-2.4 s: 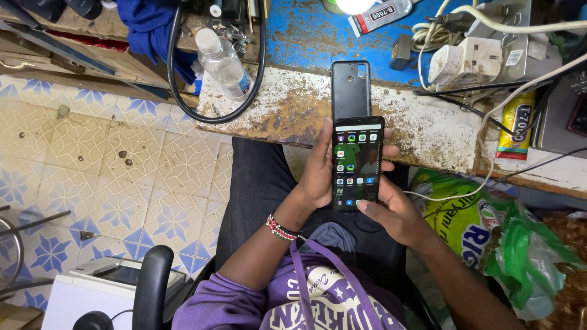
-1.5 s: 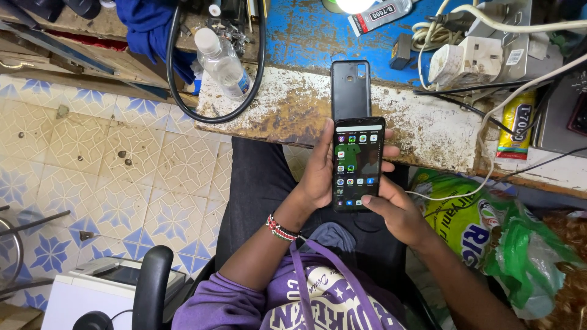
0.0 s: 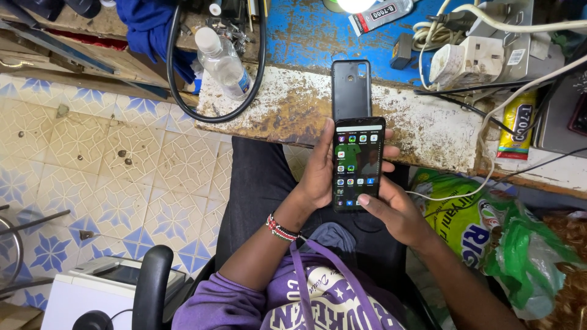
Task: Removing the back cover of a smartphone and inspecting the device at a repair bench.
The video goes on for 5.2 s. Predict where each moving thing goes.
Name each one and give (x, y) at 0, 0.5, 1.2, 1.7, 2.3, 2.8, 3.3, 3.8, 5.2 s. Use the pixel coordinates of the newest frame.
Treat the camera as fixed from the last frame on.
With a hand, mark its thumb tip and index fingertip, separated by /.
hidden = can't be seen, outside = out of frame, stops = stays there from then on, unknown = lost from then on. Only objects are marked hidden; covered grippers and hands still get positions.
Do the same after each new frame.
right hand: (364, 197)/(349, 172) (364, 196)/(347, 173) (363, 200)/(354, 167) (364, 202)/(351, 172) (365, 199)/(349, 174) (364, 200)/(349, 173) (361, 198)/(350, 170) (373, 183)/(369, 170) (376, 182)/(375, 171)

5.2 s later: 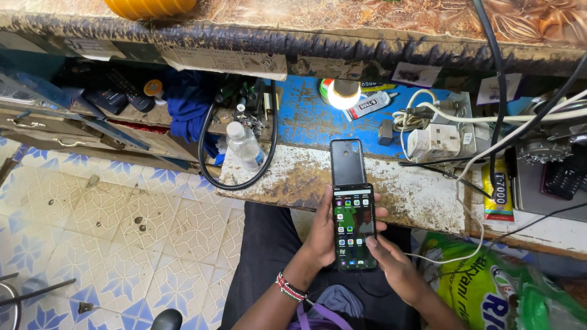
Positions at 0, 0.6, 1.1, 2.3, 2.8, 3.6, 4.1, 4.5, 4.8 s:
left hand: (329, 187)/(379, 197) (330, 186)/(379, 197) (329, 187)/(378, 197) (335, 190)/(382, 199) (343, 196)/(368, 201) (343, 205)/(355, 201) (324, 193)/(338, 206) (330, 199)/(344, 197) (329, 199)/(346, 198)
right hand: (373, 240)/(374, 230) (364, 248)/(352, 228) (360, 252)/(348, 228) (390, 226)/(348, 223) (378, 226)/(357, 212) (367, 235)/(351, 210) (358, 245)/(346, 214) stops

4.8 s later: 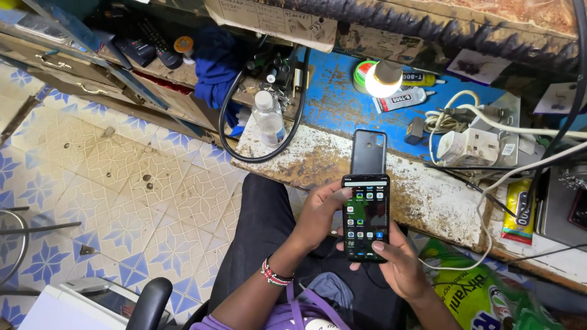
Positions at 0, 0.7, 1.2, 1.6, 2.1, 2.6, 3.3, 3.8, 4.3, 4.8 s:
left hand: (350, 189)/(367, 190) (339, 183)/(397, 207) (330, 179)/(390, 205) (335, 181)/(391, 209) stops
right hand: (373, 240)/(363, 206) (379, 242)/(367, 203) (359, 255)/(363, 208) (354, 261)/(358, 211) (356, 260)/(361, 210) (355, 258)/(362, 210) (357, 253)/(362, 210) (363, 245)/(361, 207) (355, 256)/(361, 210) (356, 255)/(359, 212)

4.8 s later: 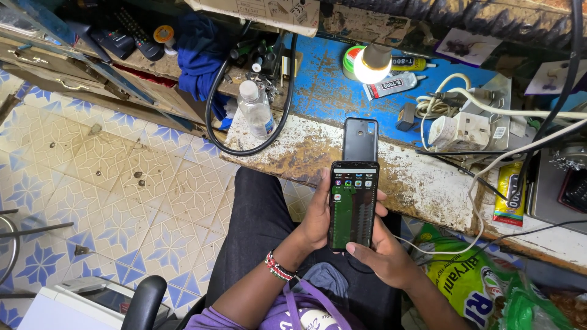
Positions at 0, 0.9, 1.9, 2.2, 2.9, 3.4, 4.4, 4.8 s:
left hand: (326, 171)/(384, 196) (325, 171)/(383, 196) (326, 170)/(383, 196) (325, 171)/(383, 196) (325, 171)/(380, 191) (325, 175)/(379, 193) (324, 173)/(373, 201) (324, 173)/(368, 205)

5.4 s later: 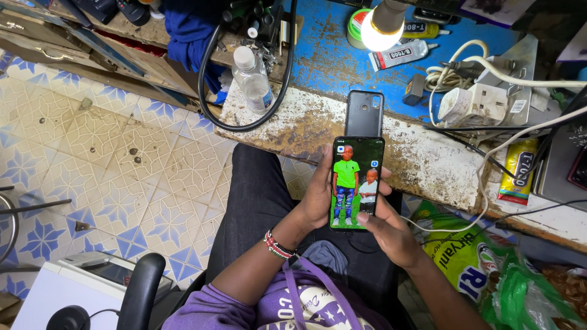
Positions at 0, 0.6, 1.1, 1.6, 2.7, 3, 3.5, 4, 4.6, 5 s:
black touchscreen smartphone: (357, 184) (356, 184) (356, 184) (357, 184) (356, 184) (356, 183) (356, 184) (346, 175) stops
left hand: (329, 155)/(382, 167) (327, 152)/(388, 171) (326, 152)/(388, 171) (328, 153)/(389, 169) (322, 153)/(384, 169) (321, 153)/(384, 168) (327, 150)/(384, 169) (313, 147)/(373, 158) (321, 142)/(374, 161) (321, 139)/(372, 164)
right hand: (358, 216)/(363, 176) (356, 229)/(356, 184) (357, 229)/(358, 184) (353, 226)/(355, 180) (350, 233)/(358, 181) (350, 231)/(361, 178) (353, 229)/(357, 179) (356, 227)/(354, 183) (351, 227)/(349, 185) (351, 226)/(347, 187)

